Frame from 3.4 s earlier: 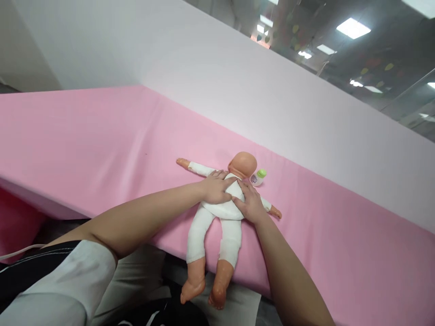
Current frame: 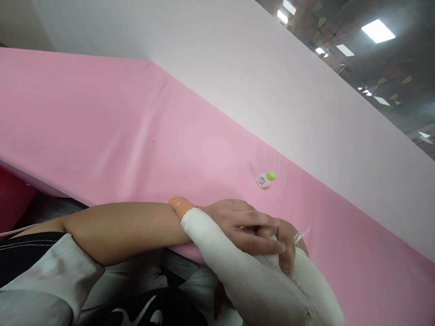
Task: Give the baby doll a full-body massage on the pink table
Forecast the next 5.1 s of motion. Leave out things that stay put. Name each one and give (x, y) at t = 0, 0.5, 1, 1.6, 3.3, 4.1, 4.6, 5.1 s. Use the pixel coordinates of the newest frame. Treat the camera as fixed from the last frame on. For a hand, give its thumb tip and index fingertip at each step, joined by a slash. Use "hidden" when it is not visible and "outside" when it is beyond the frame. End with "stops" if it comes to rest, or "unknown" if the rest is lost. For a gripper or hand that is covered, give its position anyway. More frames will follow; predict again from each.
baby doll with white cloth body: (285, 294) (256, 213) (248, 194) (239, 193) (241, 184) (231, 199) (231, 194) (231, 194)
left hand: (265, 250)/(278, 236) (249, 218)/(255, 204) (248, 184)/(245, 181) (238, 180)/(230, 181) (228, 192)/(233, 189) (224, 201)/(224, 198) (241, 164)/(236, 162) (250, 153)/(246, 147)

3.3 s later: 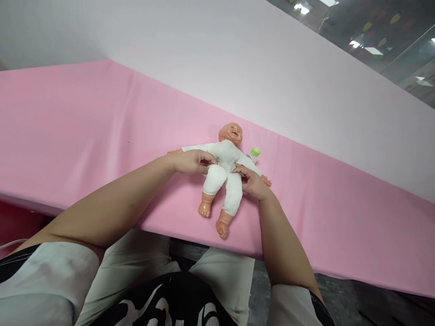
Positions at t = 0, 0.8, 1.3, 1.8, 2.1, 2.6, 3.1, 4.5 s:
baby doll with white cloth body: (226, 165) (219, 181) (218, 176) stops
left hand: (212, 174)/(218, 171) (207, 182)/(209, 180) (220, 145)/(217, 145) (230, 133)/(227, 128) (228, 136)/(225, 129) (222, 133)/(225, 129) (229, 137)/(224, 128) (227, 134)/(226, 130)
right hand: (232, 185)/(231, 176) (235, 199)/(229, 184) (239, 160)/(242, 156) (236, 133)/(237, 130) (232, 138)/(237, 134) (237, 138)/(237, 134) (231, 137)/(238, 134) (237, 138)/(239, 135)

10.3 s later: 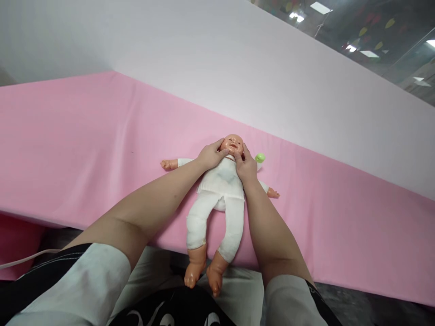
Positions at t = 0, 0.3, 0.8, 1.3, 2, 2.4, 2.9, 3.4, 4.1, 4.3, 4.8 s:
left hand: (229, 150)/(226, 138) (224, 144)/(224, 138) (230, 151)/(227, 138) (227, 145)/(225, 138) (228, 146)/(226, 138) (231, 150)/(228, 140) (228, 147)/(227, 146) (231, 150)/(228, 146) (224, 143)/(227, 147) (231, 152)/(228, 147) (222, 143)/(225, 145)

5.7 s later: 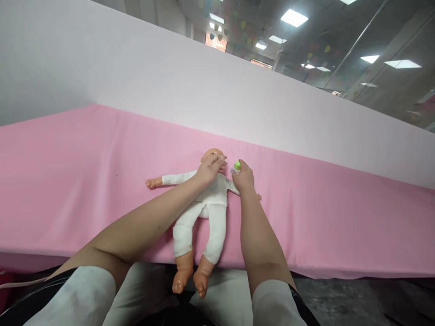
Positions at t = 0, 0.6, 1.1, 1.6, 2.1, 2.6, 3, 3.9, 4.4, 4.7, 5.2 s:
left hand: (223, 157)/(227, 159) (232, 154)/(234, 159) (211, 161)/(220, 164) (185, 153)/(203, 156) (197, 158)/(217, 162) (186, 154)/(206, 155) (197, 157)/(215, 161) (197, 157)/(216, 161) (186, 152)/(203, 156) (195, 156)/(202, 162) (205, 173)/(208, 175)
right hand: (235, 172)/(239, 159) (235, 171)/(238, 159) (237, 170)/(241, 157) (186, 201)/(188, 173) (188, 204)/(195, 171) (184, 212)/(187, 181) (189, 201)/(197, 170) (189, 201)/(195, 170) (193, 200)/(193, 181) (199, 195)/(194, 183) (211, 192)/(205, 186)

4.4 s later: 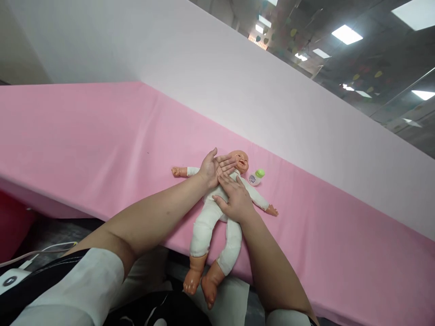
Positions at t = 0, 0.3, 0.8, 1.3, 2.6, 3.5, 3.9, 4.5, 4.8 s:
left hand: (217, 148)/(231, 156) (224, 154)/(229, 161) (227, 172)/(229, 175) (226, 171)/(226, 174) (234, 191)/(238, 183) (225, 173)/(225, 175) (235, 201)/(241, 199) (233, 187)/(237, 178) (221, 170)/(222, 173)
right hand: (213, 197)/(216, 178) (221, 194)/(218, 180) (231, 194)/(226, 185) (210, 227)/(208, 199) (246, 190)/(240, 184) (226, 197)/(225, 180) (246, 187)/(242, 180) (247, 188)/(242, 180) (238, 191)/(234, 180)

